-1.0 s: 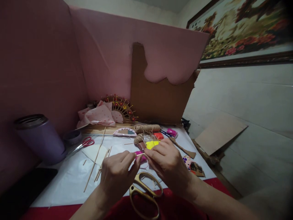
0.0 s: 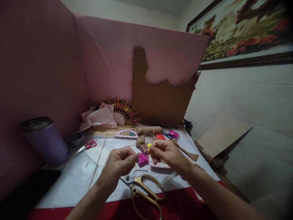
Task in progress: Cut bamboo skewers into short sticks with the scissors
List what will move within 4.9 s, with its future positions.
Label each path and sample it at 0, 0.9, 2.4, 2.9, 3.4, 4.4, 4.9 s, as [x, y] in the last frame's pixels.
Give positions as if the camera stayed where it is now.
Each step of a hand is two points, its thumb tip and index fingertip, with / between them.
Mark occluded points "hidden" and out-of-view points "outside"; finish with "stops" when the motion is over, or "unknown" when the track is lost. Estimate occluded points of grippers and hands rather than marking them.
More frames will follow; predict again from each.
long bamboo skewer: [99, 158] [99, 158] [99, 158] [99, 158] [97, 165] [135, 134] [135, 137]
short bamboo stick: [137, 155] [103, 145] [108, 139] hidden hidden hidden hidden
short bamboo stick: [147, 150] [119, 162] [124, 159] [124, 159] [124, 159] hidden hidden
left hand: [139, 153]/[135, 163] [107, 133]/[106, 137] [114, 140]/[112, 146] [99, 143]/[97, 146] [106, 155]/[102, 158] [131, 153]/[130, 154] [132, 152]/[130, 155]
right hand: [148, 148]/[151, 155] [128, 155]/[124, 157] unknown

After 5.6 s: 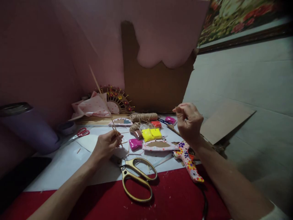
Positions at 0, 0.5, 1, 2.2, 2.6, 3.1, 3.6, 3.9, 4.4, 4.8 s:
long bamboo skewer: [106, 105] [101, 105] [103, 105] [117, 107] [116, 107] [113, 105] [287, 107] [292, 130] [243, 138] [252, 187]
short bamboo stick: [115, 134] [114, 131] [114, 132] [117, 135] [116, 134] [116, 129] [133, 131] [145, 133] [169, 137] [191, 156]
floral glue gun: [186, 158] [186, 158] [186, 158] [186, 155] [195, 144] [201, 143] [197, 149] [213, 147] [226, 146] [239, 147]
printed cardboard scrap: [196, 154] [196, 154] [196, 154] [196, 154] [184, 135] [187, 134] [183, 148] [201, 154] [181, 148] [209, 153]
left hand: [123, 136]/[121, 139] [122, 136]/[121, 140] [122, 138]/[121, 141] [123, 141]/[122, 145] [123, 141]/[122, 145] [122, 137]/[119, 144] [178, 138]/[179, 128] [173, 134]/[171, 137] [164, 134]/[165, 135] [180, 147]/[181, 149]
right hand: [178, 108]/[175, 113] [195, 102]/[188, 108] [207, 102]/[196, 103] [186, 168]/[187, 149] [200, 155]/[198, 146] [206, 149]/[199, 144] [211, 163]/[194, 150] [230, 161]/[218, 156] [242, 160]/[230, 155] [252, 160]/[242, 158]

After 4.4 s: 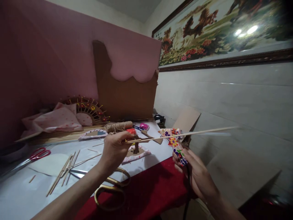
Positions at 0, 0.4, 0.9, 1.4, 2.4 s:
long bamboo skewer: [181, 134] [192, 167] [173, 175] [163, 173] [120, 120]
short bamboo stick: [139, 142] [158, 155] [145, 159] hidden hidden
floral glue gun: [175, 142] [183, 141] [170, 140] [164, 142] [154, 149]
printed cardboard scrap: [136, 147] [158, 149] [144, 150] stops
left hand: [134, 140]/[135, 141] [149, 149]/[151, 151] [140, 151]/[138, 154] [132, 154]/[132, 156] [107, 149]/[109, 154]
right hand: [182, 149]/[178, 147] [189, 148]/[185, 148] [177, 148]/[171, 144] [171, 147]/[166, 143] [162, 156]/[157, 148]

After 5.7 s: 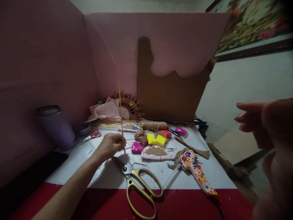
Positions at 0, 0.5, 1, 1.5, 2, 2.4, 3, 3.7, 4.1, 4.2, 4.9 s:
long bamboo skewer: [122, 119] [122, 124] [139, 143] [145, 141] [148, 137] [148, 136] [148, 135] [146, 130] [143, 137] [144, 138] [132, 135]
short bamboo stick: hidden hidden [139, 182] [140, 175] [141, 167] [141, 167] [141, 166] [138, 165] [133, 175] [133, 175] [124, 168]
left hand: [127, 144]/[126, 145] [133, 144]/[130, 148] [143, 167]/[142, 172] [141, 151]/[136, 153] [133, 140]/[128, 147] [134, 144]/[132, 145] [133, 146]/[133, 142] [141, 152]/[143, 151] [142, 154]/[141, 162] [143, 155]/[141, 162] [134, 143]/[135, 147]

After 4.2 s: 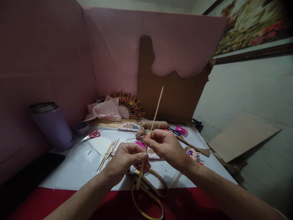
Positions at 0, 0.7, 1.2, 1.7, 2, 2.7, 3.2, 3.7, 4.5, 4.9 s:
gold-handled scissors: [139, 180] [139, 180] [136, 181] [132, 187] [132, 187] [132, 187] [135, 180] [185, 171] [174, 168] [172, 168]
long bamboo skewer: [149, 136] [137, 133] [121, 132] [114, 118] [116, 111] [119, 111] [114, 104] [130, 119] [153, 132] [153, 133]
short bamboo stick: [141, 175] [131, 167] [125, 158] [124, 151] [127, 152] [128, 153] [118, 147] hidden hidden hidden
left hand: [150, 154]/[147, 161] [140, 141]/[141, 146] [126, 135]/[125, 137] [124, 130]/[122, 133] [127, 132]/[126, 136] [129, 134]/[130, 137] [121, 128]/[121, 130] [129, 132]/[127, 138] [143, 145]/[139, 155] [143, 147]/[139, 155]
right hand: [143, 139]/[149, 146] [145, 141]/[146, 148] [152, 197]/[145, 191] [134, 183]/[125, 180] [135, 180]/[129, 176] [135, 176]/[131, 175] [152, 204]/[142, 191] [180, 185]/[175, 169] [165, 187]/[169, 165] [164, 188]/[164, 164]

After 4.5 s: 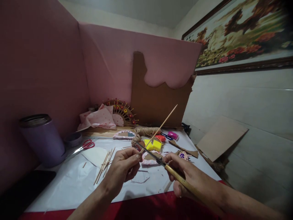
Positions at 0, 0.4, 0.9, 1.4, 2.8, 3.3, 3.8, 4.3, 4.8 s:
gold-handled scissors: [172, 171] [170, 172] [169, 173] [171, 179] [172, 176] [170, 173] stops
long bamboo skewer: [151, 140] [151, 141] [151, 142] [151, 146] [145, 141] [142, 146] [143, 143] [142, 144] [140, 145]
left hand: [143, 153]/[140, 162] [143, 154]/[140, 162] [143, 153]/[141, 163] [143, 164]/[134, 170] [140, 151]/[144, 162] [140, 151]/[143, 162] [141, 151]/[144, 161] [141, 149]/[143, 160] [140, 148]/[141, 160]
right hand: [166, 190]/[167, 170] [165, 190]/[162, 169] [161, 186]/[160, 171] [164, 199]/[166, 180] [164, 191]/[165, 174] [165, 188]/[166, 174] [162, 179]/[165, 169] [162, 175]/[165, 168] [160, 179]/[164, 170]

